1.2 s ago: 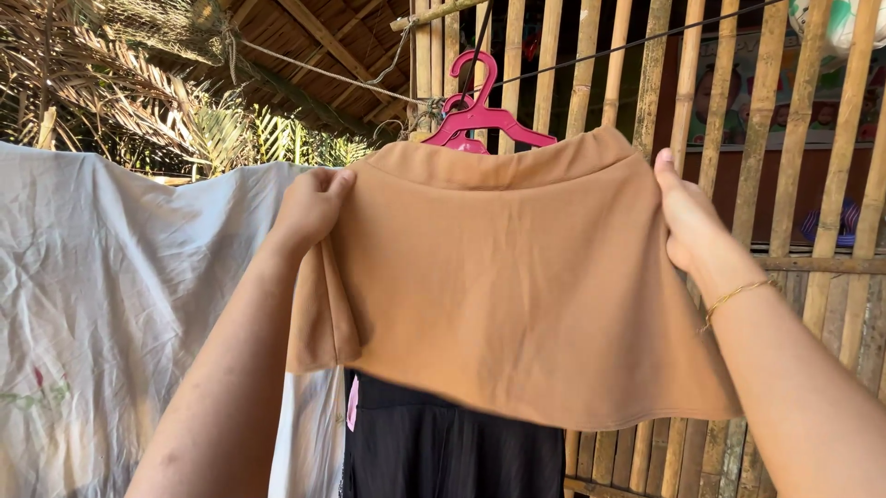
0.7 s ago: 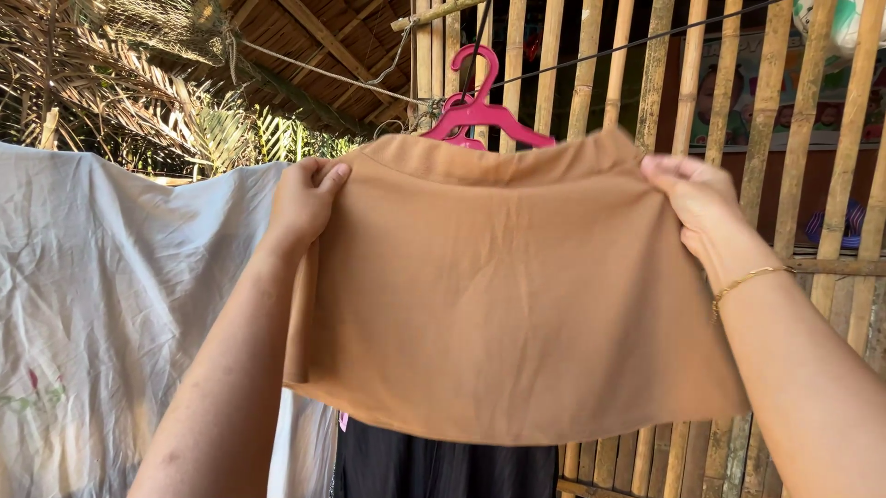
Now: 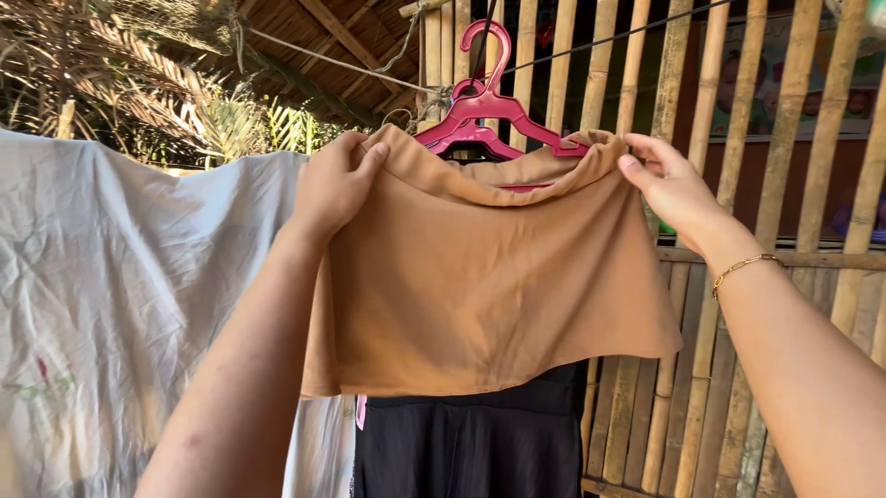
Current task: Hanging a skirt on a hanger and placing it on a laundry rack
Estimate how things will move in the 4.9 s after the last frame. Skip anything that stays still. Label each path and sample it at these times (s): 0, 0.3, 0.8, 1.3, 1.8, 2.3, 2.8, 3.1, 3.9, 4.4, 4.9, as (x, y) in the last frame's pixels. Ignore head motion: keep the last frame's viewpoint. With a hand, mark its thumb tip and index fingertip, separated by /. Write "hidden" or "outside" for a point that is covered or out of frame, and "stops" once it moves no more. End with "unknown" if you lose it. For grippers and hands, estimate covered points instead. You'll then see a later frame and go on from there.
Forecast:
tan skirt: (487, 274) (494, 267) (493, 262) (498, 283) (468, 273) (512, 276) (479, 283) (465, 290) (436, 282) (473, 271) (481, 272)
pink plastic hanger: (489, 105) (487, 100) (484, 100) (484, 103) (488, 103) (510, 104) (480, 111) (467, 113) (461, 104) (493, 101) (495, 103)
left hand: (386, 145)/(374, 142) (340, 132)/(351, 131) (345, 139)/(345, 150) (314, 214)/(317, 190) (253, 272)/(250, 262) (218, 321)/(221, 305) (232, 335)/(237, 298) (211, 376)/(217, 291) (92, 326)/(106, 294) (227, 337)/(280, 351) (456, 456)/(448, 386)
right hand: (620, 160)/(625, 138) (627, 142)/(623, 144) (630, 138)/(622, 151) (627, 177)/(632, 174) (548, 217)/(548, 202) (348, 238)/(344, 232) (216, 367)/(225, 346) (219, 359)/(225, 351) (397, 354)/(408, 351) (416, 371)/(399, 416) (473, 335)/(455, 344)

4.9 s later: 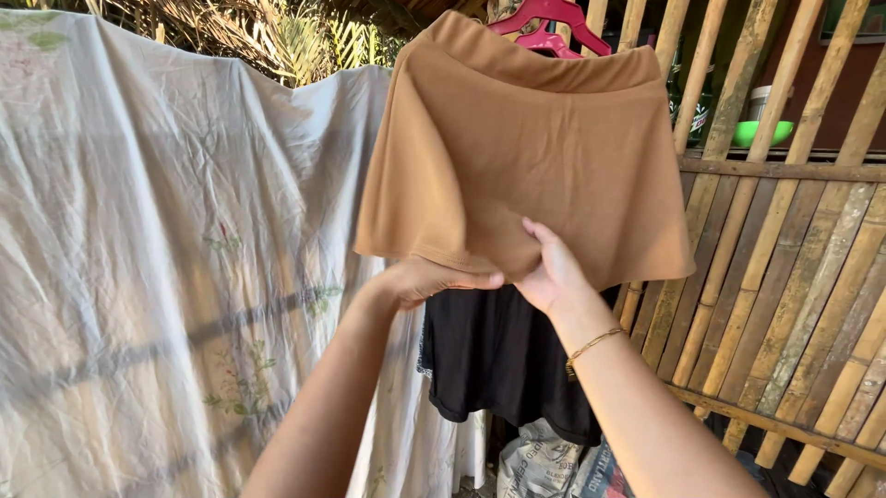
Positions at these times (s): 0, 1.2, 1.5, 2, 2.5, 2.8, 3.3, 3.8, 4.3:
tan skirt: (529, 159) (524, 170) (489, 163) (526, 178) (511, 181) (528, 183) (525, 181) (511, 179) (517, 178)
pink plastic hanger: (550, 8) (533, 14) (525, 20) (520, 21) (516, 18) (531, 21) (532, 20) (538, 24) (537, 27)
left hand: (500, 287)/(497, 249) (431, 240)/(429, 248) (350, 232)/(354, 246) (427, 246)/(429, 252) (454, 270)/(388, 248) (462, 225)/(414, 186) (452, 140)/(413, 108) (453, 82)/(436, 38) (496, 133)/(487, 50)
right hand: (519, 209)/(505, 220) (649, 229)/(631, 233) (682, 230)/(671, 230) (705, 237)/(679, 242) (704, 265)/(705, 266) (685, 180)/(700, 179) (639, 127)/(705, 85) (614, 103)/(634, 66) (549, 119)/(579, 50)

